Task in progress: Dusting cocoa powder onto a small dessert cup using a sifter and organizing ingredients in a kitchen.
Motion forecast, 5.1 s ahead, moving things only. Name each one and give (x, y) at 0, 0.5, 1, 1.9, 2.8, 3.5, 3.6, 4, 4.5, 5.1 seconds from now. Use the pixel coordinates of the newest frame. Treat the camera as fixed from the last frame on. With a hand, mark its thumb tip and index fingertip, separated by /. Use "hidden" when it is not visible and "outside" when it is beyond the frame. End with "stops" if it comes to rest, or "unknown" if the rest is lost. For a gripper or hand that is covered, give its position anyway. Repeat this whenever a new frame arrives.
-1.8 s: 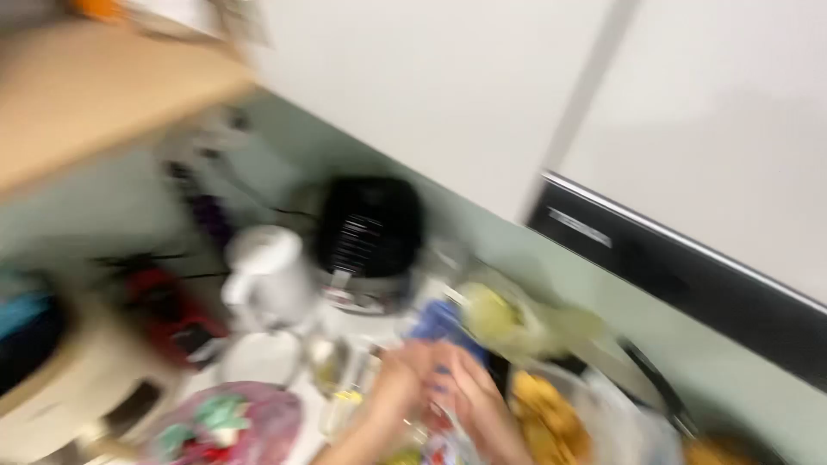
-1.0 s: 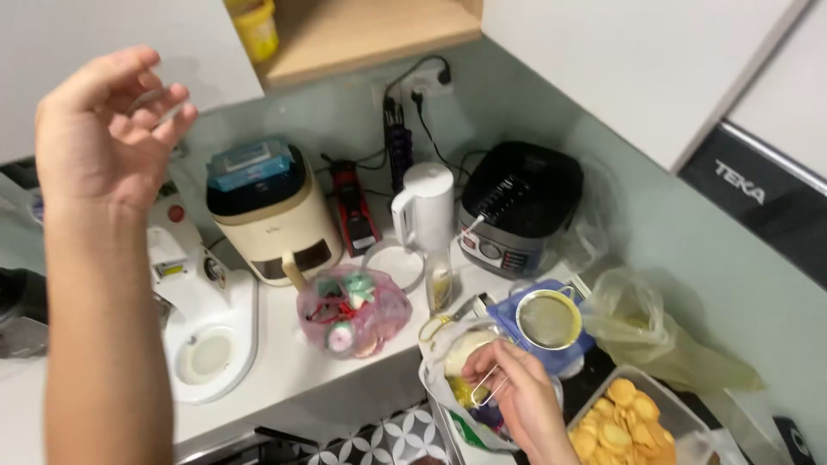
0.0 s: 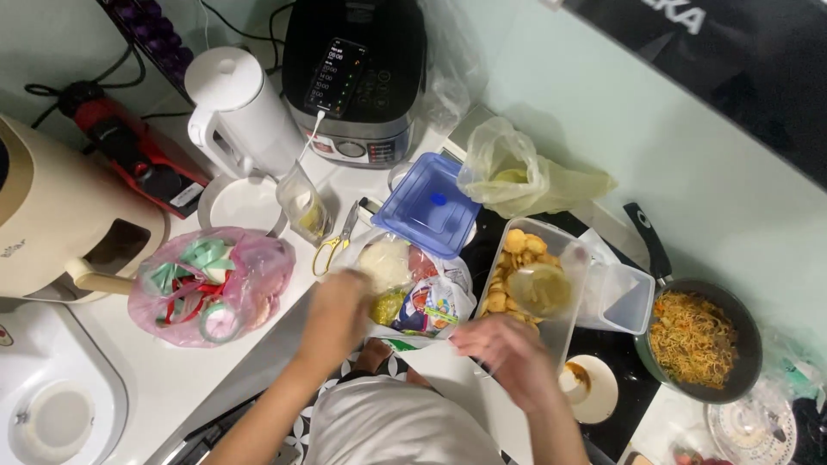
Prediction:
small metal sifter: (539, 291) (519, 260) (505, 247) (494, 278) (466, 255) (437, 254) (444, 255) (496, 257) (459, 296) (485, 290)
long green bag clip: hidden hidden (421, 289) (421, 289) (420, 317) (427, 294) (425, 292) (363, 290) (372, 251) (372, 251)
white and blue printed packet: (430, 305) (424, 301) (393, 279) (401, 261) (406, 267) stops
white plastic ingredient bag: (406, 292) (386, 272) (382, 269) (396, 258) (405, 268) stops
left hand: (364, 308)/(367, 288) (396, 344)/(392, 338) (360, 293)/(369, 271) (409, 315)/(413, 299) (415, 325)/(409, 319) (433, 301)/(436, 294) (426, 296)/(426, 290) (345, 263)/(338, 259) (404, 332)/(414, 318) (398, 326)/(396, 322)
right hand: (502, 321)/(476, 334) (490, 280)/(454, 282) (478, 275)/(450, 288) (475, 311)/(450, 329) (453, 287)/(444, 292) (442, 285)/(441, 293) (446, 285)/(446, 293) (480, 289)/(467, 296) (429, 342)/(440, 327) (465, 327)/(470, 324)

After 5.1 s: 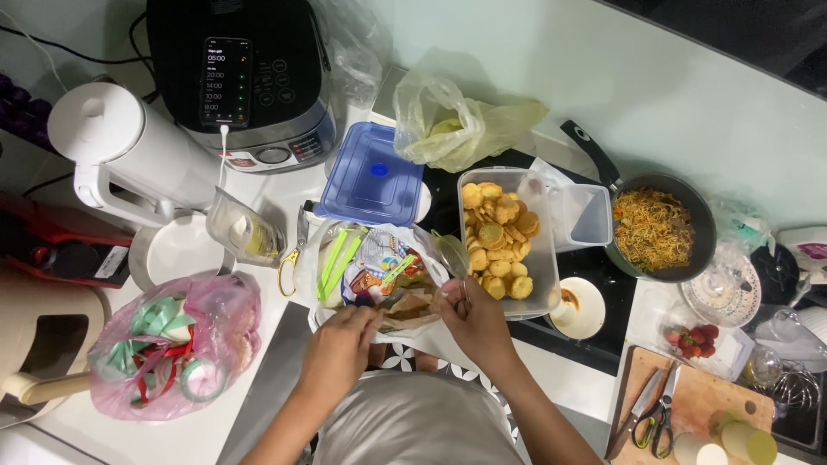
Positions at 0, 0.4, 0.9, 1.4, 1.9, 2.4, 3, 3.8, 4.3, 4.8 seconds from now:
small metal sifter: (450, 257) (437, 255) (381, 307) (376, 321) (374, 302) (384, 305) (392, 305) (387, 312) (651, 427) (764, 462)
brown cocoa powder pouch: (408, 307) (385, 305) (389, 315) (383, 309) (374, 306) (374, 325) (392, 310) (425, 340) (508, 368) hidden
left hand: (376, 323)/(372, 320) (430, 336)/(427, 321) (333, 361)/(336, 341) (342, 398)/(350, 349) (387, 343)/(391, 328) (353, 331)/(357, 325) (343, 332)/(347, 324) (341, 338)/(343, 333) (597, 419)/(598, 414) (725, 439)/(720, 435)
right hand: (442, 300)/(446, 295) (431, 291)/(408, 301) (401, 320)/(400, 311) (417, 313)/(406, 293) (408, 331)/(387, 288) (406, 328)/(382, 287) (422, 319)/(398, 280) (429, 344)/(429, 301) outside outside

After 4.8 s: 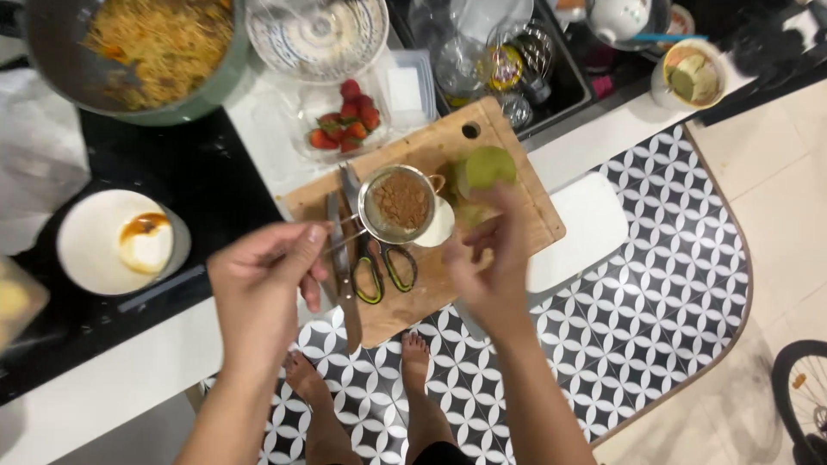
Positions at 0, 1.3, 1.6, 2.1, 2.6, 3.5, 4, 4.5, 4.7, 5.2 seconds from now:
small metal sifter: (397, 204) (458, 152) (456, 147) (464, 143) (467, 136) (441, 142) (459, 139) (417, 141) (406, 144) (452, 144)
cream dessert cup: (433, 223) (433, 223) (433, 223) (433, 223) (433, 223) (433, 223) (433, 223) (436, 194) (447, 185) (446, 185)
left hand: (316, 233)/(325, 226) (382, 151)/(386, 154) (380, 148)/(383, 153) (386, 139)/(388, 147) (387, 129)/(388, 139) (357, 139)/(357, 145) (381, 132)/(378, 140) (338, 155)/(339, 161) (320, 155)/(321, 161) (367, 134)/(367, 141)
right hand: (451, 244)/(495, 182) (603, 121)/(521, 88) (598, 117)/(531, 80) (605, 141)/(549, 81) (602, 115)/(548, 113) (608, 158)/(577, 88) (610, 143)/(543, 92) (400, 215)/(485, 145) (424, 211)/(483, 123) (586, 132)/(541, 80)

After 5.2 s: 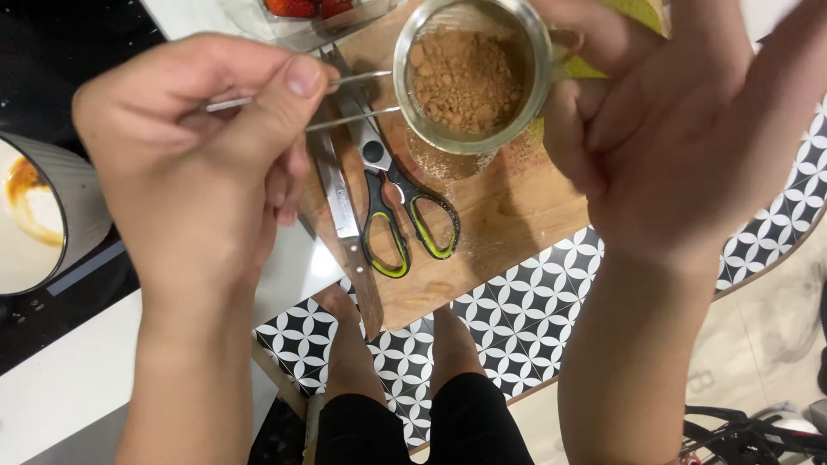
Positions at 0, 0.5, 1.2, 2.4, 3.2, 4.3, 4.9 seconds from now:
small metal sifter: (472, 74) (457, 55) (525, 63) (427, 71) (477, 66) (464, 52) (464, 64)
left hand: (305, 57)/(310, 72) (301, 36)/(306, 52) (370, 17)/(366, 37) (240, 55)/(244, 75) (329, 25)/(327, 45) (294, 1)/(301, 25) (289, 6)/(291, 33)
right hand: (816, 40)/outside outside/(623, 19) outside/(660, 41) (514, 177)/outside outside outside/(623, 57) (578, 32)/(598, 25)

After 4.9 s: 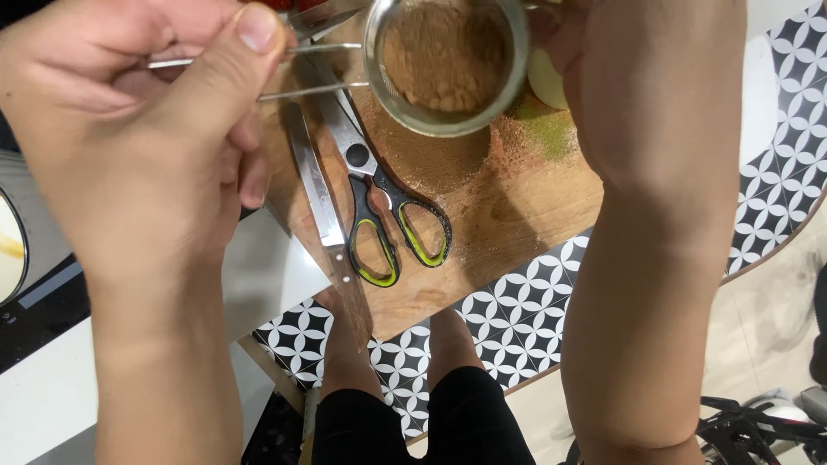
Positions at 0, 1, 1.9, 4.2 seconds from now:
small metal sifter: (446, 56) (420, 120) outside (203, 283)
left hand: (259, 1)/(263, 30) (230, 133)/(237, 144) outside (178, 328)/(195, 296)
right hand: (562, 19)/(583, 10) (607, 111)/outside outside/(187, 427) outside/(351, 426)

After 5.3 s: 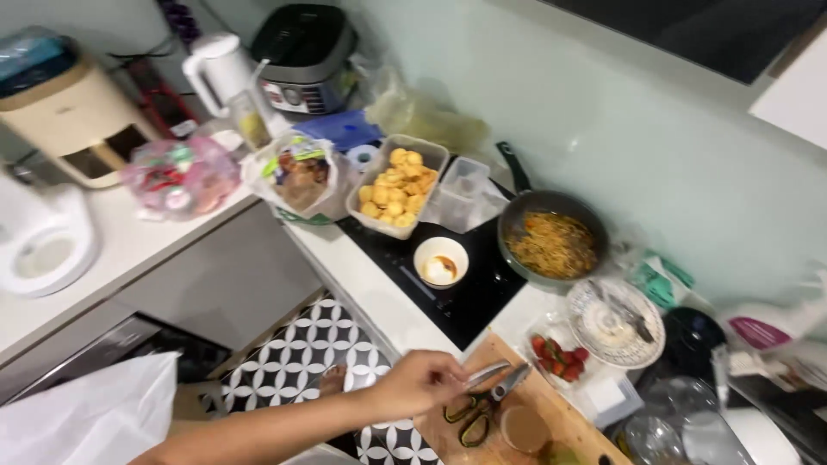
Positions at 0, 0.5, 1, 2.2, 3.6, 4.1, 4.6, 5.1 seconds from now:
long green bag clip: (273, 168) (273, 168) (273, 168) (296, 194) hidden (264, 178) stops
brown cocoa powder pouch: (306, 185) (306, 185) (306, 185) (302, 194) (241, 109) (174, 65) (174, 65) hidden
white plastic ingredient bag: (297, 178) (297, 178) (320, 201) (285, 155) (285, 155) (263, 141) (210, 105) (210, 105)
yellow-green plastic bag: (420, 114) (420, 114) (420, 114) (420, 114) (420, 114) (362, 76) (273, 0) (223, 23)
left hand: (462, 388)/(466, 384) (345, 278)/(348, 281) (269, 164)/(270, 159) (276, 178)/(295, 178) (285, 188)/(291, 172) (233, 140)/(235, 138) (278, 55)/(265, 10) (240, 0)/outside

